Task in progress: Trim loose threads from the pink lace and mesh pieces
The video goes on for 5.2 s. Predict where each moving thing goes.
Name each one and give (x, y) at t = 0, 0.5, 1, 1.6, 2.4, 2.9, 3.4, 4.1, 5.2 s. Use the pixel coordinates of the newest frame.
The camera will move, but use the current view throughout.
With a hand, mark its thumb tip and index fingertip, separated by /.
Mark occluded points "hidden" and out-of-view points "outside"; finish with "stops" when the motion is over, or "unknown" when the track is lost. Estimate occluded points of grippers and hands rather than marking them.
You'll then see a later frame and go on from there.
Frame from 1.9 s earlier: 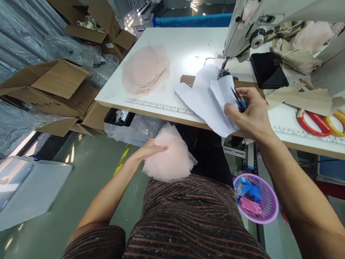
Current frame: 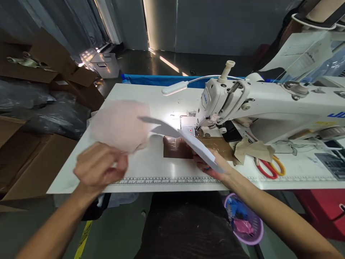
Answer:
white paper pattern pieces: (186, 137) (183, 145) (179, 135) (178, 137) (180, 138) (178, 140) (179, 135) (182, 129) (179, 135)
blue thread snips: (208, 159) (202, 181) (220, 143) (231, 147) stops
left hand: (126, 153)/(134, 155) (185, 147)/(183, 150) (186, 139)/(189, 137) (190, 130)/(190, 133) (193, 170)/(190, 142) (179, 167)/(193, 150) (175, 154)/(183, 145) (174, 149)/(181, 148) (191, 130)/(190, 133)
right hand: (195, 150)/(196, 153) (186, 172)/(184, 183) (218, 147)/(215, 143) (196, 153)/(190, 151) (201, 147)/(198, 150) (195, 151)/(190, 149) (200, 142)/(200, 148) (189, 158)/(182, 150) (195, 150)/(190, 145)

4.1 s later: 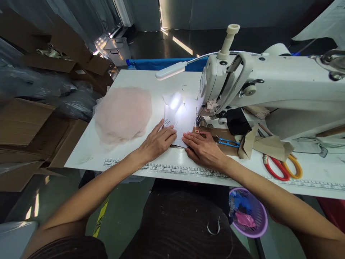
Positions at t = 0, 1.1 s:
left hand: (170, 139)/(178, 138) (192, 119)/(190, 123)
right hand: (185, 148)/(179, 140) (193, 141)/(188, 136)

